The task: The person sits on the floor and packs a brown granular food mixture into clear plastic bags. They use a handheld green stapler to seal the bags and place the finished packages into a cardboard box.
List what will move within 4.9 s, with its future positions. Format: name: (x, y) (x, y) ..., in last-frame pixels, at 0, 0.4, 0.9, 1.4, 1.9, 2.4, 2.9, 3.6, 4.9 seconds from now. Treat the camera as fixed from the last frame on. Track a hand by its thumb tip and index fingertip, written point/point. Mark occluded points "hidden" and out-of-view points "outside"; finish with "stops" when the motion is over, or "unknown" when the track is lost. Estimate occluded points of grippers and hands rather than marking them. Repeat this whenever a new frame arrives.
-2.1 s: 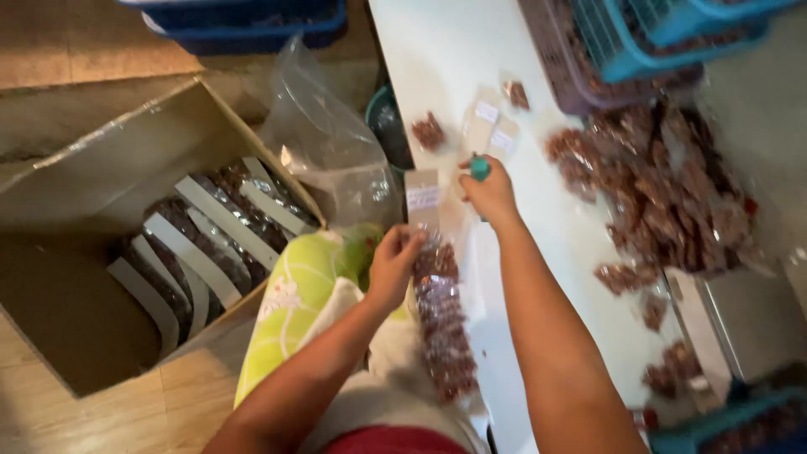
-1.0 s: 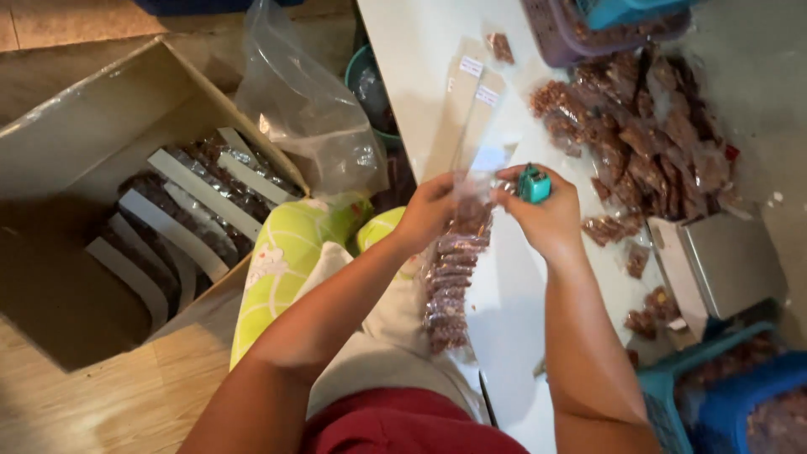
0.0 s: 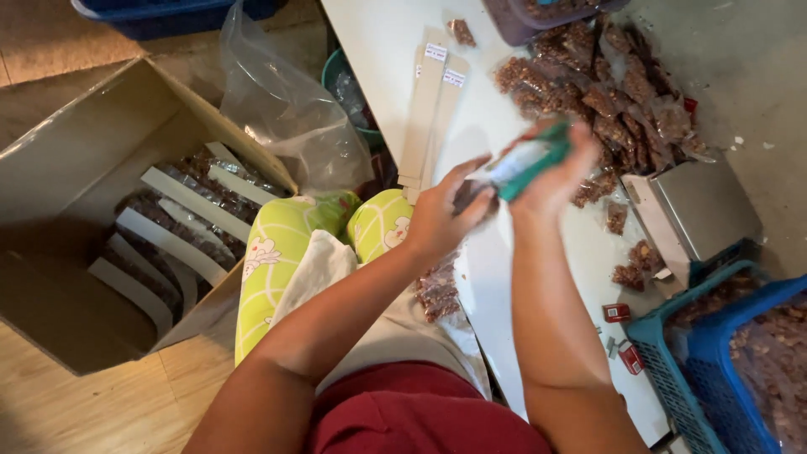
green stapler: (535, 161) (670, 270) (553, 301) (467, 291) (450, 269) (456, 254) (457, 246) (458, 247) (517, 303)
cardboard strip with snack packets: (469, 214) (571, 211) (461, 208) (457, 210) (455, 209) (455, 210) (455, 210) (455, 211) (472, 333)
left hand: (490, 194)/(488, 160) (594, 186)/(577, 183) (396, 261)/(421, 261) (386, 269)/(418, 265) (387, 270)/(416, 266) (392, 268)/(415, 264) (390, 268)/(415, 264) (387, 270)/(417, 264) (464, 267)/(475, 261)
right hand: (580, 130)/(542, 135) (725, 253)/(694, 250) (575, 276)/(561, 276) (453, 303)/(447, 292) (451, 279)/(438, 233) (460, 263)/(447, 222) (463, 254)/(455, 211) (459, 258)/(455, 213) (497, 276)/(498, 274)

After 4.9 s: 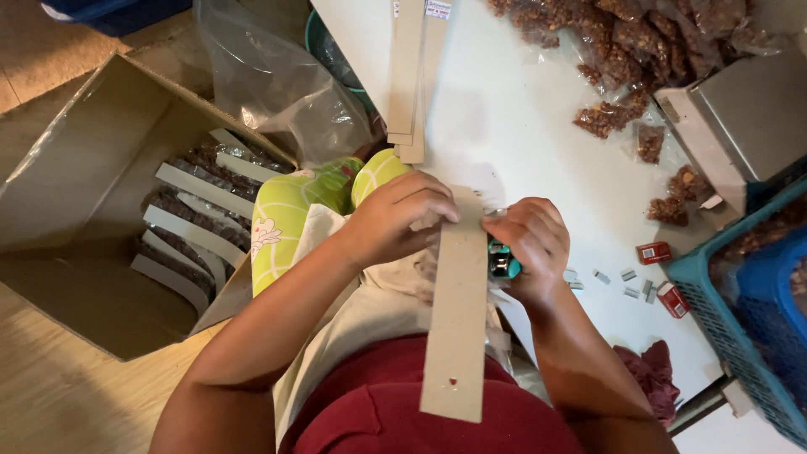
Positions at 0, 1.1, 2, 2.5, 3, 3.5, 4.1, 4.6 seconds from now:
green stapler: (502, 260) (505, 269) (507, 258) (503, 217) (446, 214) (453, 224) (452, 222) (453, 201)
cardboard strip with snack packets: (458, 296) (452, 308) (472, 308) (489, 252) (305, 170) (74, 184) (144, 235) (179, 261)
left hand: (449, 225)/(457, 217) (452, 238)/(454, 222) (443, 232)/(437, 218) (425, 303)/(440, 275) (235, 206)/(247, 189) outside (249, 258)/(246, 258) (413, 94)/(412, 75)
right hand: (476, 232)/(479, 229) (483, 236)/(480, 232) (470, 255)/(482, 228) (494, 248)/(477, 226) (416, 211)/(408, 202) (434, 201)/(426, 204) (435, 201)/(430, 205) (430, 197)/(427, 190)

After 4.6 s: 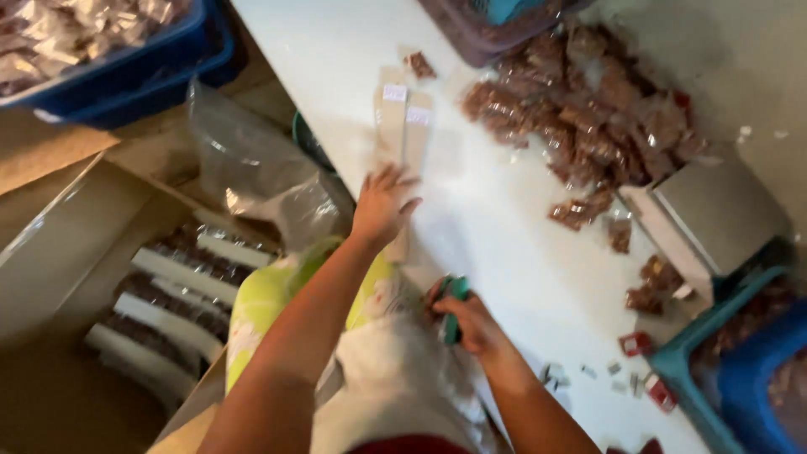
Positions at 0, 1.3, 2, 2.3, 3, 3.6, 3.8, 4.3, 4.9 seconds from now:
green stapler: (453, 306) (615, 59) (579, 186) (563, 244) (617, 339) (481, 331) (483, 347) (503, 327) (474, 306)
labelled cardboard strip: (391, 139) (391, 139) (391, 139) (431, 168) (390, 195) (419, 215) (419, 228) (444, 223) (467, 215)
pile of snack packets: (593, 113) (618, 123) (639, 173) (634, 181) (634, 217) stops
small clear snack packet: hidden hidden hidden hidden (564, 332) (414, 356) (420, 376) (440, 368) (440, 343)
left hand: (418, 201)/(418, 181) (460, 185)/(450, 149) (458, 220)/(453, 176) (427, 242)/(393, 217) (370, 270)/(376, 262) (418, 332)/(423, 317) (432, 357)/(433, 331) (421, 347)/(433, 324) (425, 330)/(435, 291)
right hand: (429, 302)/(426, 292) (627, 72)/(634, 48) (545, 203)/(531, 175) (563, 259)/(565, 209) (593, 344)/(596, 342) (440, 327)/(453, 324) (432, 341)/(457, 343) (457, 326)/(477, 311) (505, 255)/(475, 275)

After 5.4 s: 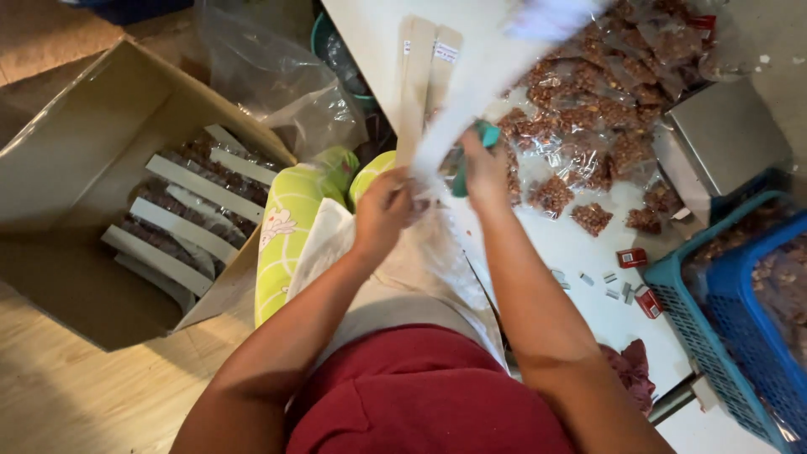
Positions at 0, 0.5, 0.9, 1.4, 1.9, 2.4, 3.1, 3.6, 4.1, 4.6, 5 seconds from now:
green stapler: (473, 151) (539, 167) (535, 200) (494, 206) (548, 162) (496, 148) (514, 131) (528, 149) (469, 165) (508, 156) (475, 148)
labelled cardboard strip: (485, 82) (379, 87) (430, 103) (447, 83) (493, 73) (554, 84) (409, 110) (404, 103) (457, 83) (462, 84) (509, 86)
small clear snack packet: (410, 208) (390, 213) (412, 213) hidden hidden hidden hidden hidden hidden hidden hidden
small clear snack packet: hidden (503, 186) (488, 183) (446, 184) (449, 179) (430, 204) (413, 226) (406, 220) hidden hidden hidden
small clear snack packet: hidden hidden hidden hidden hidden hidden (490, 138) (497, 167) (441, 204) (442, 197) (434, 215)
left hand: (408, 191)/(413, 176) (382, 185)/(382, 173) (420, 177)/(418, 152) (443, 163)/(447, 148) (439, 162)/(446, 143) (455, 177)/(461, 150) (410, 196)/(401, 200) (410, 187)/(397, 172) (442, 180)/(447, 176) (433, 177)/(434, 160) (441, 179)/(447, 150)
right hand: (464, 127)/(468, 130) (519, 184)/(530, 170) (506, 202)/(520, 196) (452, 197)/(469, 195) (565, 121)/(545, 133) (538, 102)/(500, 124) (481, 139)/(497, 137) (509, 170)/(517, 164) (438, 168)/(452, 154) (505, 120)/(504, 130) (506, 104)/(479, 128)

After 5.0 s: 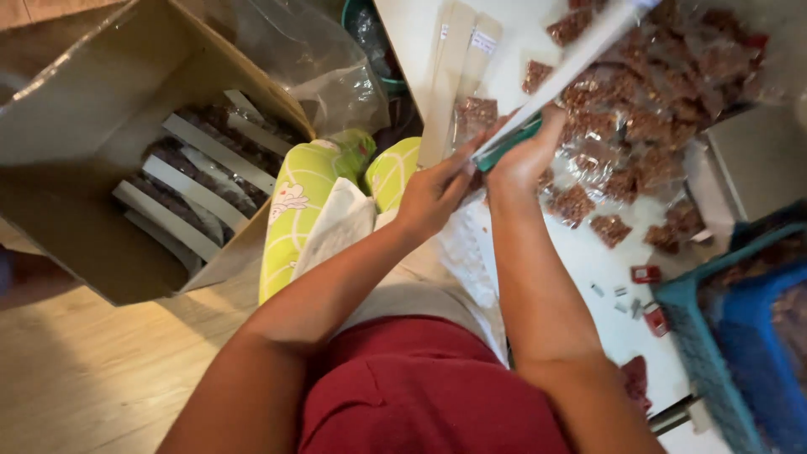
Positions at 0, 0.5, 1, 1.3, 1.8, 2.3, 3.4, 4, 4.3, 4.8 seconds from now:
green stapler: (508, 143) (549, 143) (510, 236) (473, 264) (448, 247) (460, 246) (471, 256) (529, 249) (550, 242) (564, 199)
labelled cardboard strip: (555, 82) (466, 106) (488, 117) (481, 131) (481, 131) (481, 131) (481, 131) (481, 131) (479, 138) (464, 147)
small clear snack packet: (454, 206) (442, 226) (446, 210) (449, 201) (449, 201) (449, 201) (449, 201) (438, 217) (433, 223) (437, 235)
small clear snack packet: hidden hidden (575, 205) (575, 205) (575, 205) (575, 205) (575, 205) (575, 205) (575, 205) (560, 212)
strip of metal staples: hidden hidden hidden (618, 284) (592, 288) (601, 285) hidden hidden hidden hidden
left hand: (470, 170)/(480, 140) (454, 182)/(447, 185) (496, 212)/(487, 171) (469, 241)/(472, 230) (435, 241)/(436, 247) (444, 239)/(449, 244) (463, 244)/(461, 260) (502, 200)/(492, 180) (442, 195)/(436, 161) (448, 196)/(441, 197)
right hand: (548, 101)/(515, 123) (511, 151)/(545, 146) (521, 203)/(512, 215) (461, 274)/(461, 250) (584, 298)/(594, 283) (598, 289)/(595, 279) (514, 231)/(525, 235) (538, 233)/(540, 234) (534, 233)/(542, 225) (544, 216)/(562, 200)

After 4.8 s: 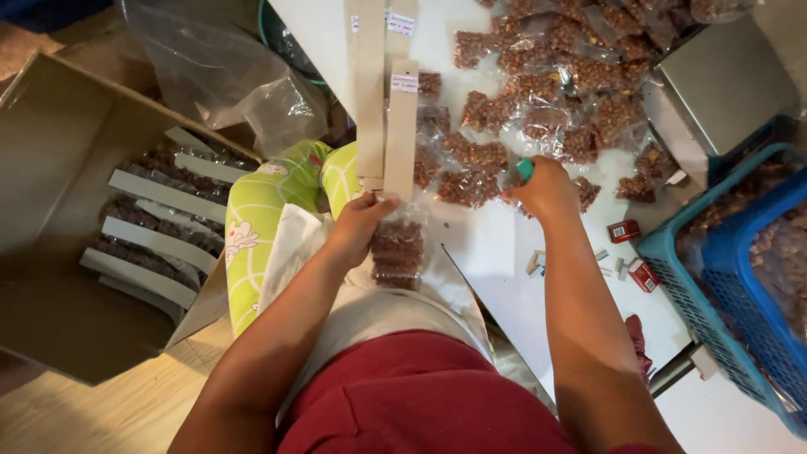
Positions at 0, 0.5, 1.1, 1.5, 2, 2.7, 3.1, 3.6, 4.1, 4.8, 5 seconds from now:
green stapler: (523, 170) (566, 190) (472, 208) (464, 195) (455, 180) (578, 128) (479, 186) (467, 174) (443, 171) (557, 178) (590, 168)
labelled cardboard strip: (401, 145) (398, 134) (431, 130) (435, 120) (472, 116) (418, 133) (421, 123) (441, 112) (472, 121) (397, 124) (404, 129)
small clear snack packet: (520, 187) (523, 193) (422, 231) (418, 234) (419, 234) (408, 229) hidden hidden hidden hidden hidden
small clear snack packet: hidden hidden hidden hidden hidden (540, 146) (429, 234) (419, 219) (415, 228) (405, 206) (409, 209)
left hand: (399, 199)/(394, 199) (404, 201)/(398, 195) (420, 198)/(426, 192) (415, 203)/(423, 193) (419, 213)/(426, 195) (417, 195)/(410, 191) (407, 194)/(400, 190) (408, 192)/(417, 185) (412, 207)/(417, 178) (398, 177)/(394, 184) (402, 184)/(394, 188)
right hand: (506, 193)/(523, 171) (539, 188)/(553, 200) (446, 219)/(453, 206) (435, 198)/(449, 202) (481, 113)/(455, 132) (551, 129)/(565, 122) (454, 214)/(454, 202) (418, 187)/(441, 169) (481, 126)/(445, 152) (555, 186)/(559, 165) (571, 166)/(588, 157)

